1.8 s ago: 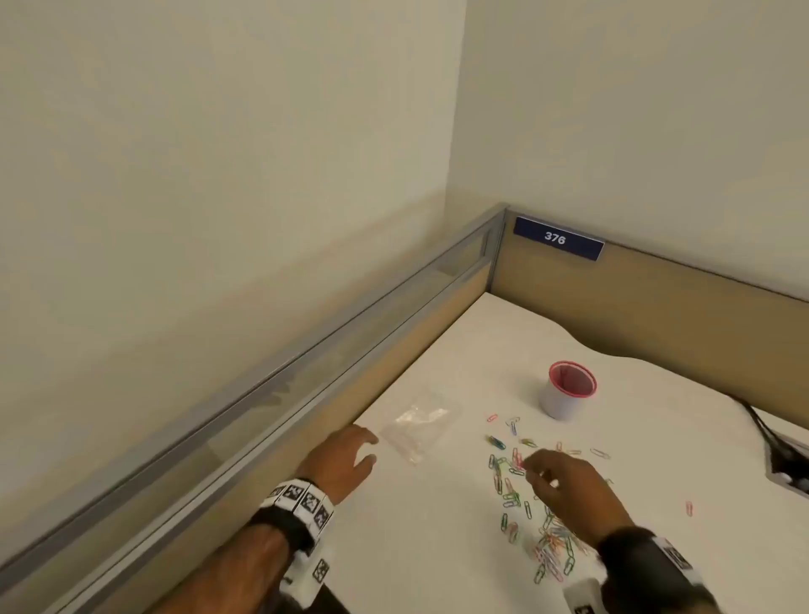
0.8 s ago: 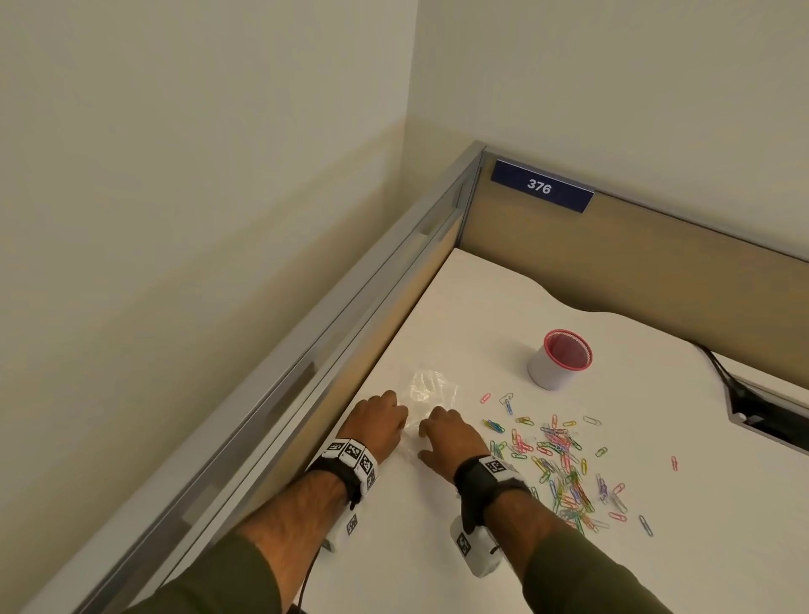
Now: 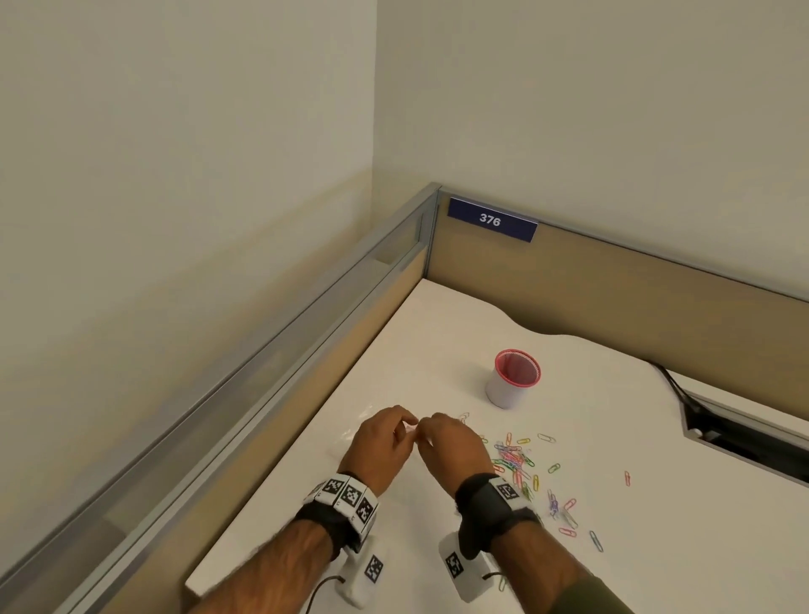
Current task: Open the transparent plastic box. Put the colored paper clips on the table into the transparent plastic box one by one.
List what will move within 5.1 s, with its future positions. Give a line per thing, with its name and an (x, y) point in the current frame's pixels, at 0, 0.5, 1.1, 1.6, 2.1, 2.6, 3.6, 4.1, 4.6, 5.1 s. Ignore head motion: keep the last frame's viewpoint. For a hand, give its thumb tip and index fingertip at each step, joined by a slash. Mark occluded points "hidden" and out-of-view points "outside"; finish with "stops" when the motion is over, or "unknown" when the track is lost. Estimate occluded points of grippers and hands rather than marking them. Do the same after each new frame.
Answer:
small clear plastic bag: (416, 430) (433, 439) (457, 442) (466, 433) (460, 431) (452, 419) (439, 421) (428, 412) (420, 424) (426, 422)
left hand: (411, 429)/(415, 419) (430, 440)/(425, 435) (441, 435)/(432, 425) (458, 427)/(438, 437) (473, 452)/(458, 405) (455, 446)/(452, 419) (458, 449)/(439, 390) (441, 432)/(425, 412) (435, 445)/(425, 409) (439, 444)/(432, 404)
right hand: (416, 429)/(415, 432) (441, 433)/(440, 441) (473, 439)/(470, 443) (483, 423)/(476, 421) (477, 420)/(469, 419) (444, 428)/(449, 433) (441, 419)/(437, 415) (456, 406)/(449, 403) (626, 506)/(631, 496) (606, 492)/(614, 476)

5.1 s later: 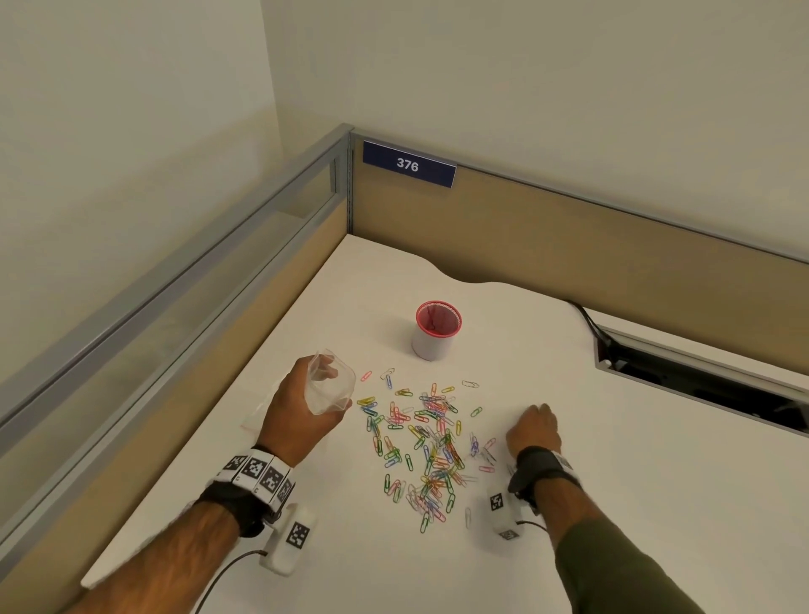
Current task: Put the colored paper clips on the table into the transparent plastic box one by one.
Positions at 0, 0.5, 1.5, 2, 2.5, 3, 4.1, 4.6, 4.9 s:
small clear plastic bag: (329, 385) (338, 391) (356, 389) (373, 388) (366, 392) (354, 400) (356, 399) (380, 400) (386, 404)
left hand: (348, 405)/(333, 366) (359, 412)/(342, 374) (375, 410)/(358, 373) (392, 410)/(377, 377) (381, 410)/(367, 384) (372, 420)/(356, 388) (376, 420)/(358, 390) (398, 422)/(381, 389) (409, 419)/(392, 388)
right hand: (521, 428)/(530, 412) (465, 458)/(489, 443) (459, 426)/(455, 431) (386, 362)/(382, 362) (482, 387)/(475, 384) (468, 454)/(465, 454) (444, 440)/(438, 438) (426, 378)/(422, 372) (388, 381)/(387, 378)

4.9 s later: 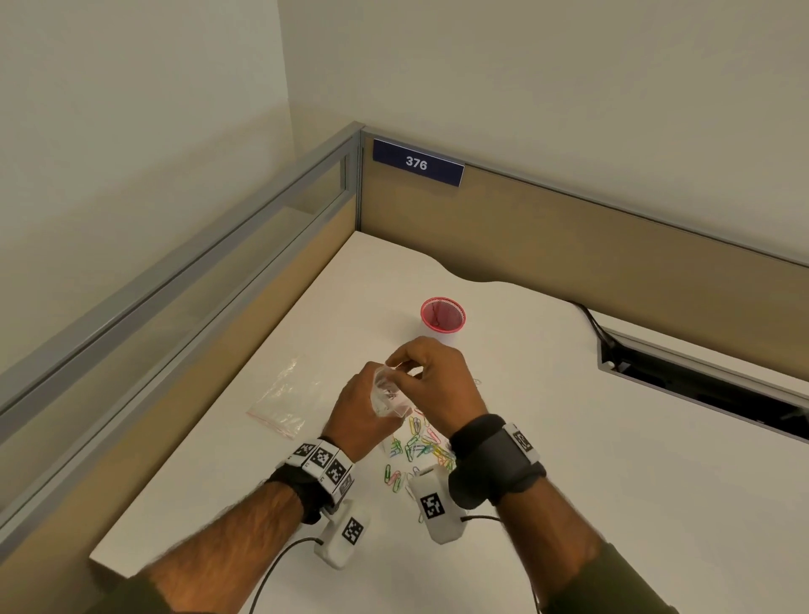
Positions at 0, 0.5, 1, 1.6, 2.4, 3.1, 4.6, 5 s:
small clear plastic bag: (388, 394) (365, 387) (357, 384) (350, 374) (362, 380) (378, 380) (370, 392) (362, 390)
left hand: (410, 409)/(394, 378) (387, 405)/(370, 378) (374, 402)/(358, 375) (369, 390)/(354, 367) (378, 398)/(365, 373) (392, 397)/(382, 373) (386, 410)/(373, 382) (378, 407)/(363, 380)
right hand: (390, 369)/(389, 366) (484, 382)/(477, 374) (453, 406)/(444, 390) (416, 440)/(422, 413) (447, 392)/(442, 391) (405, 339)/(396, 339) (426, 502)/(414, 508) (476, 495)/(466, 506)

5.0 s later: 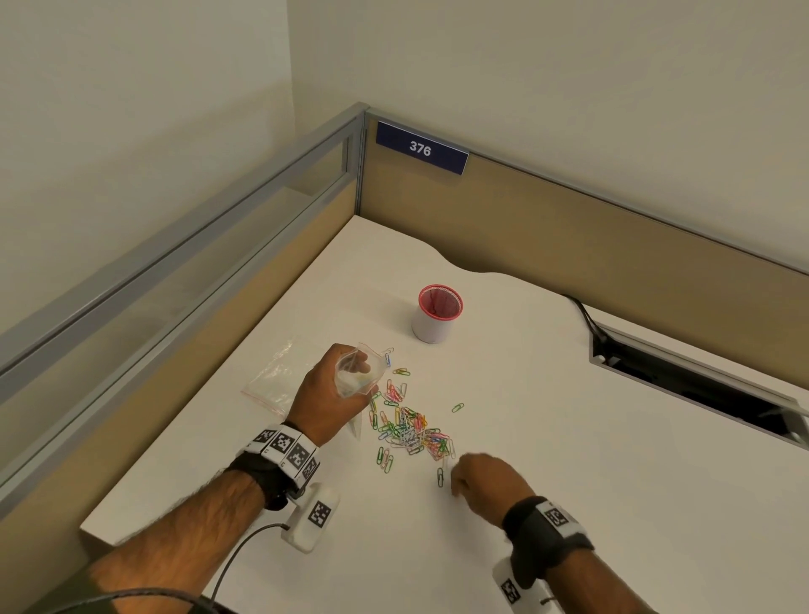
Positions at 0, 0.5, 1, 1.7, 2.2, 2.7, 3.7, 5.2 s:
colored paper clips: (407, 430) (407, 430) (404, 423) (398, 424) (398, 424) (398, 424) (393, 419) (400, 429)
left hand: (375, 390)/(362, 363) (377, 386)/(365, 358) (373, 384)/(359, 357) (380, 383)/(367, 356) (393, 381)/(384, 353) (377, 381)/(363, 358) (380, 383)/(368, 358) (375, 392)/(363, 367)
right hand: (468, 478)/(457, 489) (475, 411)/(461, 401) (423, 444)/(435, 417) (443, 401)/(439, 403) (382, 349)/(376, 348) (440, 394)/(432, 387) (411, 435)/(413, 419) (444, 396)/(439, 394)

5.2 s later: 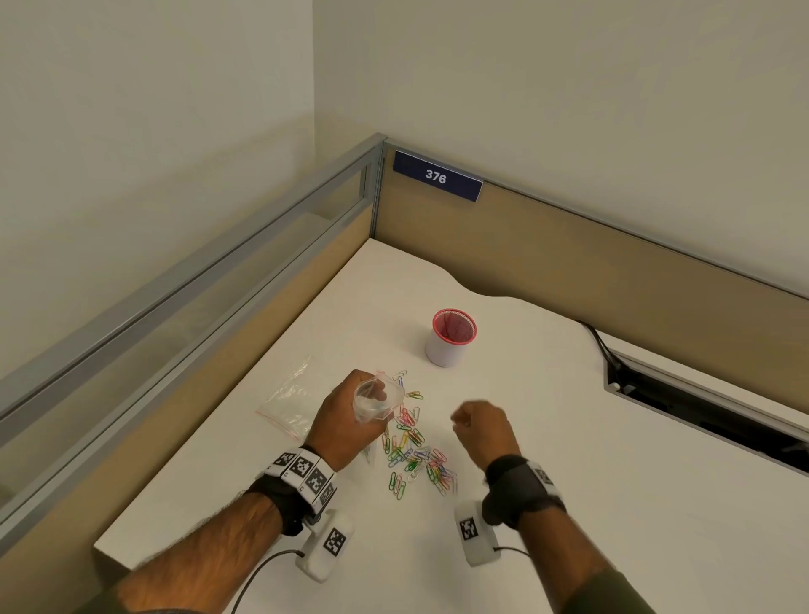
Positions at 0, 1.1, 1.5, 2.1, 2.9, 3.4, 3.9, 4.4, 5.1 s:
small clear plastic bag: (377, 398) (374, 395) (375, 401) (380, 397) (345, 384) (320, 369) (331, 369) (343, 386) (358, 395)
colored paper clips: (415, 456) (402, 443) (405, 447) (405, 447) (405, 447) (393, 431) (391, 432) (402, 444) (400, 456)
left hand: (390, 416)/(379, 392) (388, 413)/(377, 388) (390, 420)/(378, 394) (404, 410)/(392, 388) (362, 401)/(351, 379) (336, 383)/(322, 361) (347, 382)/(334, 361) (358, 400)/(346, 377) (374, 409)/(360, 386)
right hand: (458, 423)/(453, 420) (413, 458)/(416, 449) (443, 443)/(439, 445) (388, 376)/(384, 376) (432, 394)/(422, 391) (405, 403)/(397, 391) (394, 379)/(372, 368) (428, 441)/(424, 427) (422, 445)/(418, 444)

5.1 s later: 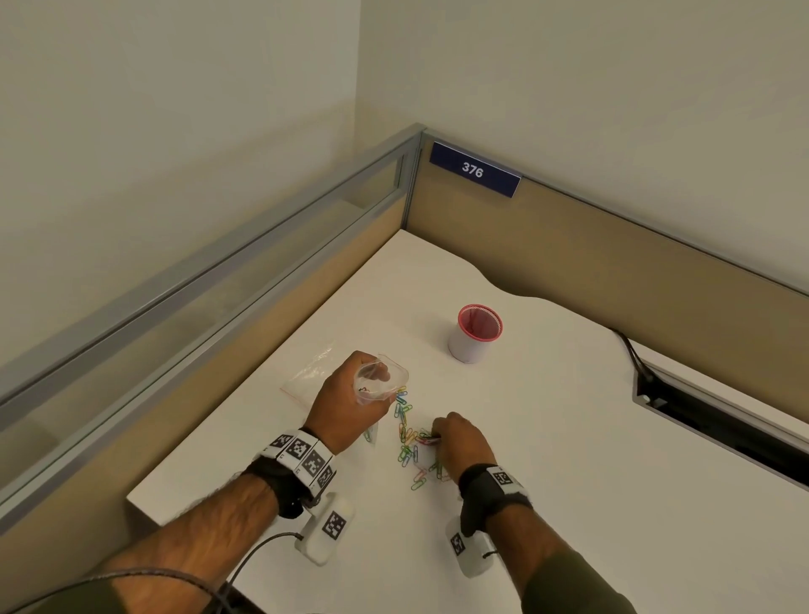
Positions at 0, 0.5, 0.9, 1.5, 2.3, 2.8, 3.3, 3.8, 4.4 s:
small clear plastic bag: (379, 381) (400, 381) (414, 385) (395, 380) (385, 366) (384, 364) (393, 368) (409, 376) (407, 368)
colored paper clips: (416, 446) (427, 454) (427, 454) (427, 454) (413, 446) (398, 436) (418, 451) stops
left hand: (394, 396)/(382, 372) (413, 397)/(403, 373) (431, 399)/(423, 380) (408, 397)/(400, 374) (396, 382)/(389, 361) (396, 381)/(387, 359) (403, 383)/(396, 361) (424, 391)/(416, 366) (418, 386)/(412, 362)
right hand: (438, 437)/(435, 437) (466, 388)/(460, 383) (427, 371)/(418, 368) (462, 428)/(452, 419) (430, 459)/(433, 458) (405, 454)/(405, 437) (458, 430)/(450, 430) (434, 349)/(425, 347) (443, 351)/(435, 347)

